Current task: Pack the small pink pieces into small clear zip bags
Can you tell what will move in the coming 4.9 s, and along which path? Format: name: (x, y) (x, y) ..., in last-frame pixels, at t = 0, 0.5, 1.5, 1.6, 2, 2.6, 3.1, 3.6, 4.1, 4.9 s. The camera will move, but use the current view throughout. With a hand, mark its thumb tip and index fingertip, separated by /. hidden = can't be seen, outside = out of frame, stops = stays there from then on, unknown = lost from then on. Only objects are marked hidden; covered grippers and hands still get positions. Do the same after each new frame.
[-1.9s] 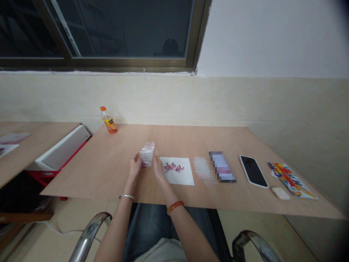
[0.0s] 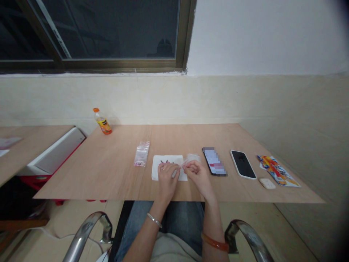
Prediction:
small clear zip bag: (179, 170) (167, 176) (158, 172) (158, 172) (159, 173) (156, 173) (156, 171) stops
small pink piece: hidden hidden (171, 167) (173, 166) (161, 166) hidden hidden hidden hidden hidden
small pink piece: hidden hidden hidden hidden hidden (167, 168) (169, 163) (160, 164) hidden hidden
left hand: (179, 170)/(181, 169) (174, 185)/(172, 165) (163, 177)/(157, 165) (164, 178)/(156, 166) (165, 178)/(159, 167) (160, 177)/(155, 167) (160, 176)/(155, 167) (161, 175)/(155, 166) stops
right hand: (184, 167)/(187, 168) (173, 176)/(170, 170) (173, 167)/(174, 167) (173, 165)/(174, 166) (163, 166)/(162, 164) (167, 171)/(166, 167) (169, 163)/(168, 163) (162, 164)/(161, 163) (177, 168)/(178, 165) (181, 168)/(180, 167)

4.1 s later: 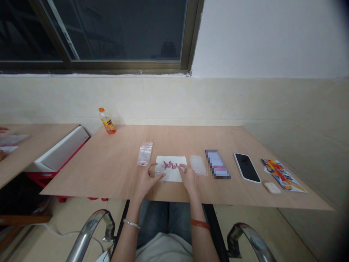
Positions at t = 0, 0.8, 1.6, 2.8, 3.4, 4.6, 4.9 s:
small pink piece: (179, 167) (182, 168) (176, 165) (165, 164) hidden hidden hidden
right hand: (181, 169)/(181, 166) (184, 169)/(183, 168) (177, 165)/(176, 164) (166, 166)/(165, 164) (180, 169)/(180, 167) (174, 164)/(173, 165) (175, 169)/(176, 167)

